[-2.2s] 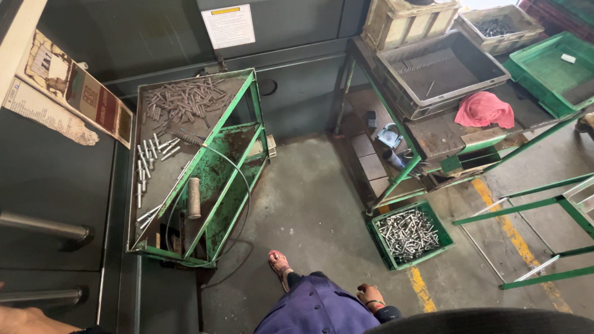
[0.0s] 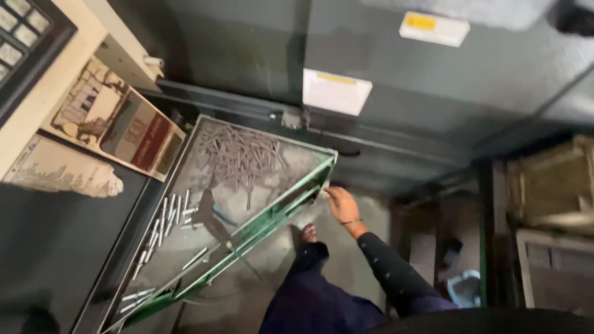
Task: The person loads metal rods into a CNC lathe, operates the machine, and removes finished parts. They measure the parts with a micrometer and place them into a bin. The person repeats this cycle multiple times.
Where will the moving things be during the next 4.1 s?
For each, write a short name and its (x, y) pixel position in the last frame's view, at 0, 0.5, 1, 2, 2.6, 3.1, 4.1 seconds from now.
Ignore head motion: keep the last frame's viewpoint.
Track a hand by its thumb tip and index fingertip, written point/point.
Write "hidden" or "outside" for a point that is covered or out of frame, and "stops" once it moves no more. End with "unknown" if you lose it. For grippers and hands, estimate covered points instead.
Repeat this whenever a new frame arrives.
large grey sliding lathe door with window: (436, 56) (436, 56) (436, 56) (371, 29) (301, 0) outside outside
dark metal rod blank: hidden hidden hidden hidden (509, 68) outside outside
right hand: (324, 194)/(323, 187) (279, 162)/(273, 157) (281, 173)/(277, 173) (342, 154)/(339, 149) (490, 86)/(482, 87) outside outside

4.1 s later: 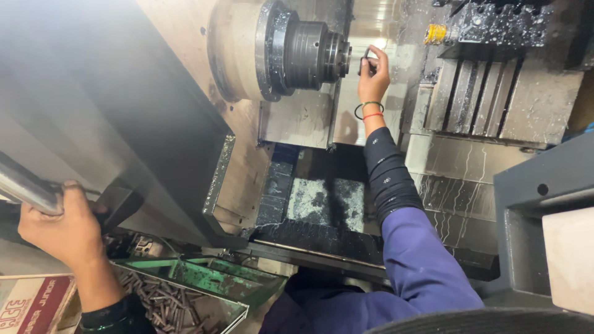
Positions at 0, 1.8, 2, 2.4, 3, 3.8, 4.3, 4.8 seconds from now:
large grey sliding lathe door with window: (93, 121) (187, 164) (212, 157) (244, 230) (314, 235) outside stops
dark metal rod blank: (366, 56) (349, 87) (349, 87) hidden hidden hidden hidden hidden
partly machined metal rod: (356, 58) outside outside outside (394, 321) outside outside outside
left hand: (72, 190)/(70, 193) (154, 159)/(152, 162) (218, 171)/(205, 175) (413, 245)/(387, 236) (531, 285)/(479, 278) outside outside outside
right hand: (362, 50)/(371, 36) outside outside outside (385, 310)/(389, 300) outside outside outside

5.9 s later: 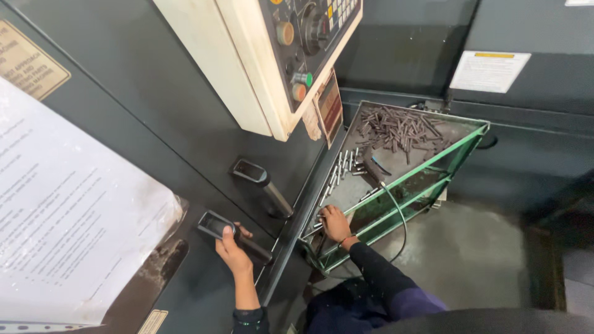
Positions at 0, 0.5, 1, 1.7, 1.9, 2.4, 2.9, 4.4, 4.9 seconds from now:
grey sliding lathe door with paper sheets: (97, 204) (75, 234) outside outside stops
plain grey sliding lathe door with handle: (223, 139) (223, 139) (223, 139) (229, 156) (227, 154) (234, 152) (235, 154) (237, 166) (237, 166)
shiny steel pin with collar: (320, 218) (341, 244) (284, 240) (242, 173) (245, 173) (248, 176) (244, 176) (112, 272) (72, 279)
finished steel pin with collar: hidden hidden hidden (64, 281) (64, 281) (73, 277) hidden outside outside
left hand: (225, 227)/(236, 223) (236, 217)/(249, 222) (184, 317)/(204, 310) outside (87, 315)/(56, 306) (72, 278)/(62, 282) (174, 279)/(165, 281) outside outside
right hand: (316, 215)/(316, 208) (341, 227)/(341, 221) (289, 249)/(283, 232) (248, 173)/(246, 163) (251, 175)/(249, 163) (256, 178)/(252, 166) (252, 176)/(248, 165) (121, 268)/(117, 264) (70, 283)/(67, 281)

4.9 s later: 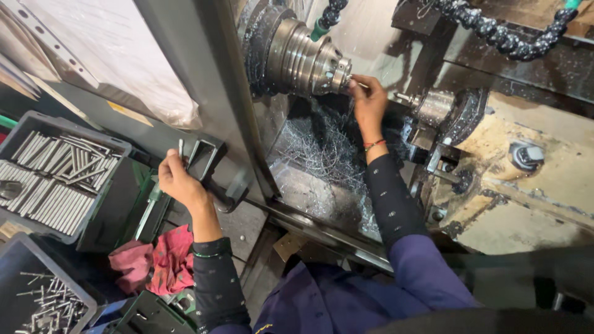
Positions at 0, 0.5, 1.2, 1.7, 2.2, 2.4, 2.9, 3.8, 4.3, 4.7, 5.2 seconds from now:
grey sliding lathe door with paper sheets: (130, 79) (130, 79) (134, 92) (204, 132) (304, 169) (348, 187) (322, 264) stops
finished steel pin with collar: (181, 151) (186, 155) (196, 145) (231, 154) (342, 195) (379, 212) (398, 223) (359, 294) (356, 301) (356, 308) (359, 309)
left hand: (169, 154)/(180, 155) (165, 158)/(187, 155) (184, 136)/(199, 143) (242, 143)/(249, 146) (361, 187)/(350, 184) (398, 205)/(386, 201) (402, 216)/(399, 213) (357, 269)/(372, 284) (361, 278)/(367, 288) (358, 285)/(363, 293) (362, 288)/(366, 296)
right hand: (353, 79)/(354, 75) (352, 83)/(352, 79) (361, 99)/(362, 84) outside outside outside outside outside outside outside outside

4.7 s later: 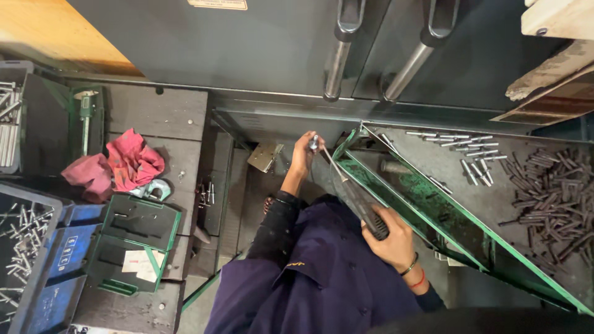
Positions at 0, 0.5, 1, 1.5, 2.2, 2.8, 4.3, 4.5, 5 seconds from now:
black air blow gun with hose: (362, 206) (359, 210) (381, 209) (508, 194) hidden hidden hidden hidden hidden
green-framed micrometer: (151, 190) (151, 190) (151, 190) (151, 190) (151, 190) (151, 190) (150, 177) (160, 171) (147, 180)
finished steel pin with collar: (314, 143) (316, 142) (318, 143) (327, 151) (243, 184) hidden (167, 217) (168, 217) (177, 200)
left hand: (313, 128)/(320, 134) (317, 129)/(323, 135) (311, 127)/(329, 131) (292, 130)/(335, 112) (228, 179)/(245, 181) (185, 192)/(188, 186) (177, 218)/(167, 213) (175, 218)/(166, 212) (179, 205)/(171, 196)
right hand: (363, 224)/(370, 208) (364, 227)/(370, 211) (382, 221)/(394, 207) (492, 173)/(542, 189) (247, 191)/(242, 182) (194, 135)/(191, 133) (137, 180)/(144, 167) (143, 168)/(151, 156) (138, 164)/(142, 166)

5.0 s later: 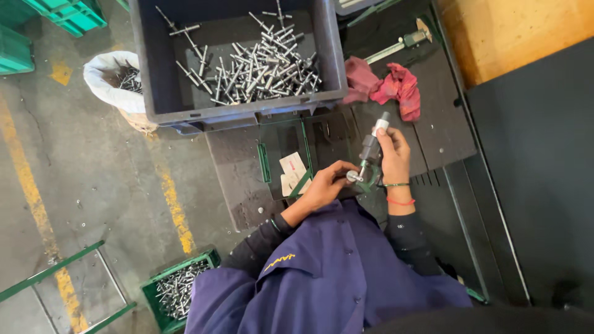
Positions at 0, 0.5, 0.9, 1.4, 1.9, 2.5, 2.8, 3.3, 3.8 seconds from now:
right hand: (382, 131)/(376, 131) (383, 136)/(381, 130) (384, 135)/(381, 130) (388, 135)/(387, 130) stops

